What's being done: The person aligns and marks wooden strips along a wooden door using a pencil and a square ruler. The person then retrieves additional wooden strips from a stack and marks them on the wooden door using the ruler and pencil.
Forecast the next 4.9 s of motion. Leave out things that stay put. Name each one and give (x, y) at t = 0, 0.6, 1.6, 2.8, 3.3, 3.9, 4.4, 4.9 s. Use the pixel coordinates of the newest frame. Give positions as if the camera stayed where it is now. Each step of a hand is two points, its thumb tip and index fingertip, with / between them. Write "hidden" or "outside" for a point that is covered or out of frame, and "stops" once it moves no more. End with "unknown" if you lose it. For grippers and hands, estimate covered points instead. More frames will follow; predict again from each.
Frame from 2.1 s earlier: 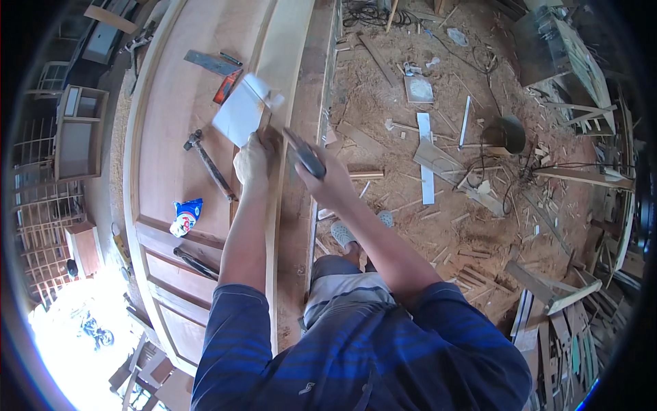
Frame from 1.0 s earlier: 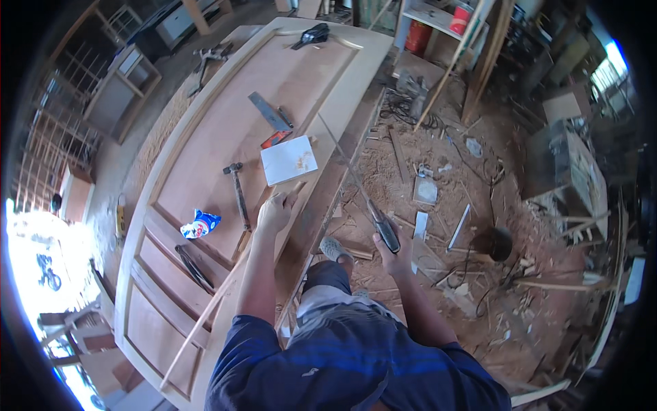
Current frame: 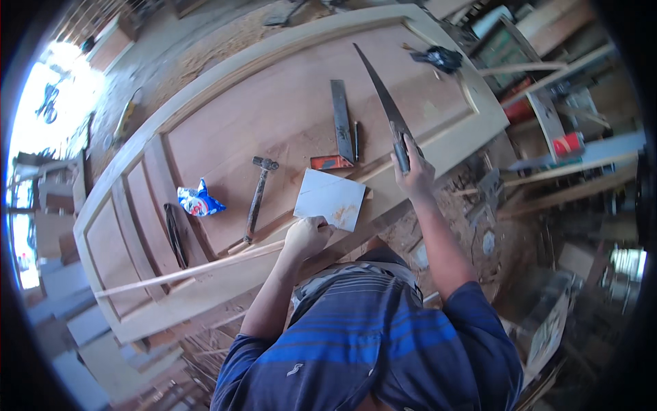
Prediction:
hand saw: (392, 113) (379, 99) stops
long thin wooden strip: (221, 263) (267, 258) (257, 266) (331, 231) (378, 181) (408, 161) (416, 151) (423, 146)
dark pencil: (356, 141) (356, 141) (351, 150) (457, 171) (482, 137) (488, 129) stops
small wooden offcut: (369, 193) (361, 183) (346, 101) stops
left hand: (333, 227)/(325, 230) (371, 211)/(363, 218) (397, 214)/(398, 208) (319, 243)/(314, 236) (375, 191)/(369, 184) (391, 178)/(388, 173) (390, 183)/(389, 178) (384, 188)/(383, 181)
right hand: (395, 156)/(407, 135) (367, 207)/(359, 185) (363, 150)/(354, 147) (448, 166)/(449, 171) (477, 130)/(478, 134) (480, 125)/(477, 126) (482, 125)/(479, 125) (482, 130)/(480, 128)

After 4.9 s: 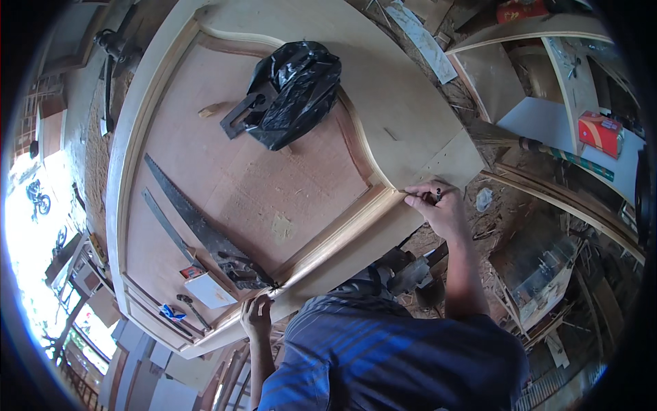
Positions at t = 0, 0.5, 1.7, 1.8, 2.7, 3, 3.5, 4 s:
long thin wooden strip: (279, 290) (282, 288) (278, 286) (275, 292) (250, 297) (237, 304) (237, 299) (244, 304)
dark pencil: (432, 197) (429, 201) (356, 246) (355, 242) (348, 217) (357, 207) (355, 202) (345, 220)
left hand: (269, 302)/(265, 298) (266, 303)/(263, 300) (271, 297)/(267, 295) (271, 297)/(268, 295) (245, 310)/(238, 304) (228, 322)/(224, 320) stops
right hand: (409, 200)/(409, 189) (406, 201)/(406, 193) (340, 247)/(335, 239) (324, 259)/(317, 252) (338, 226)/(340, 215) (346, 215)/(345, 206) (346, 210)/(345, 200) (337, 229)/(339, 219)

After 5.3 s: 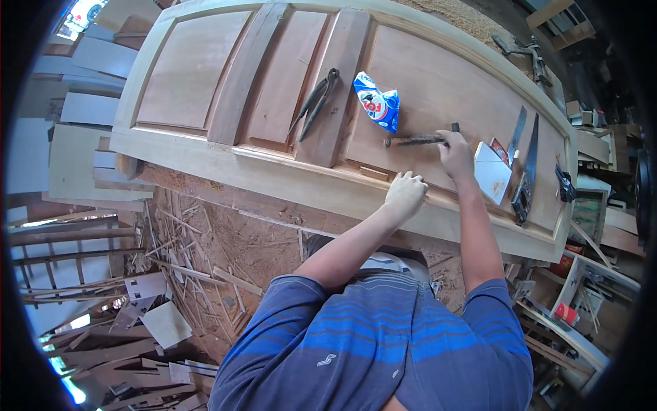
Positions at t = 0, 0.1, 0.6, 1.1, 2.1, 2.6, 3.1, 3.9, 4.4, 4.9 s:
long thin wooden strip: (395, 188) (392, 189) (407, 197) (404, 195) (384, 192) (385, 195) (386, 195) (398, 195) (402, 200) (407, 204)
dark pencil: hidden hidden (450, 208) (447, 194) (441, 212) (438, 212) (439, 213) (448, 180) (347, 162) (347, 165)
left hand: (421, 200)/(421, 195) (419, 201)/(418, 194) (417, 207)/(415, 198) (412, 207)/(409, 199) (313, 182)/(313, 171) (350, 193)/(352, 179) (350, 191)/(351, 185) (382, 205)/(391, 193) (378, 211)/(385, 204) (376, 214)/(383, 207)
right hand: (441, 143)/(439, 133) (445, 161)/(444, 155) (444, 213)/(444, 203) (431, 198)/(430, 186) (434, 215)/(431, 202) (433, 214)/(431, 202) (432, 214)/(431, 202) (430, 173)/(424, 174) (339, 157)/(335, 170) (339, 164)/(335, 171)

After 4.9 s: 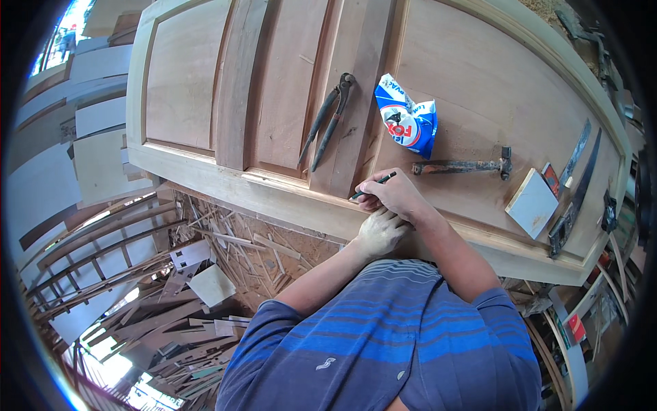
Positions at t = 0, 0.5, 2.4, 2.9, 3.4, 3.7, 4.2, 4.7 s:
long thin wooden strip: (436, 228) (442, 230) (430, 221) (458, 255) (464, 398) (275, 312) (358, 254) (401, 214)
dark pencil: (373, 186) (373, 186) (463, 226) (478, 261) (533, 302) (515, 297) (487, 285) (524, 242)
left hand: (402, 235)/(411, 228) (403, 235)/(411, 226) (415, 224)/(417, 219) (421, 242)/(431, 229) unknown
right hand: (364, 186)/(359, 191) (364, 184)/(359, 191) (457, 234)/(458, 226) (470, 276)/(471, 272) (503, 324)/(528, 301) (492, 307)/(508, 290) (485, 285)/(480, 282) (519, 245)/(517, 245)

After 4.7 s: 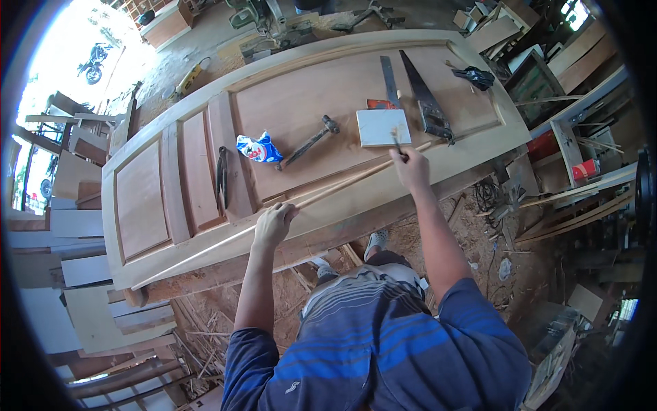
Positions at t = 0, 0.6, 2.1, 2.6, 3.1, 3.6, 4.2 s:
long thin wooden strip: (298, 207) (321, 202) (328, 202) (330, 203) (330, 202) (329, 194) (322, 197)
dark pencil: (398, 148) (342, 150) (342, 150) hidden hidden hidden (467, 201)
white square board: (383, 127) (378, 128) (395, 167) stops
square ruler with orange handle: (390, 89) (390, 89) (390, 89) (390, 89) (384, 95) (501, 176) (450, 225)
left hand: (297, 211)/(294, 208) (322, 206)/(316, 204) (375, 191)/(371, 186) (372, 194)/(368, 189) (369, 194)/(366, 186) (375, 188)/(371, 181) (357, 189)/(356, 186)
right hand: (392, 151)/(399, 156) (394, 155)/(385, 114) (393, 139)/(389, 132) (362, 124)/(358, 121) (384, 117)/(376, 102) (517, 189)/(519, 159) (472, 244)/(464, 218)

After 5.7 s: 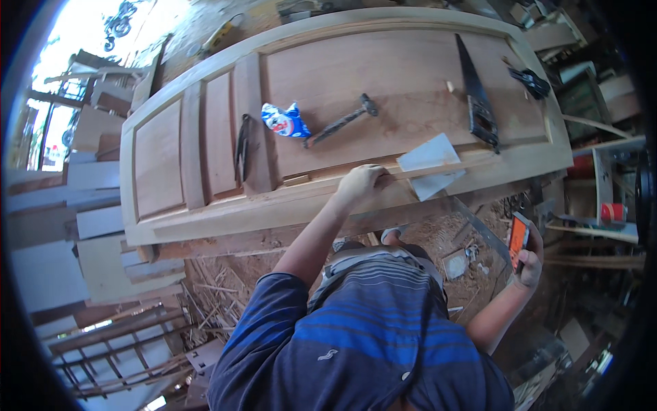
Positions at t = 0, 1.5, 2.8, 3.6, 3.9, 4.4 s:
long thin wooden strip: (328, 186) (328, 185) (331, 187) (284, 226) (215, 271) (162, 344)
dark pencil: hidden hidden (500, 113) (422, 195) (355, 245) (232, 305)
square ruler with orange handle: (496, 241) (504, 213) (448, 103) (439, 103) stops
left hand: (389, 182)/(386, 177) (391, 182)/(392, 177) (387, 181)/(378, 172) (265, 218)/(269, 215) (208, 277)/(205, 269) (177, 343)/(169, 341)
right hand: (522, 257)/(521, 219) (547, 233)/(541, 190) (480, 118)/(484, 118) (427, 209)/(428, 207) (365, 256)/(365, 253) (237, 306)/(235, 302)

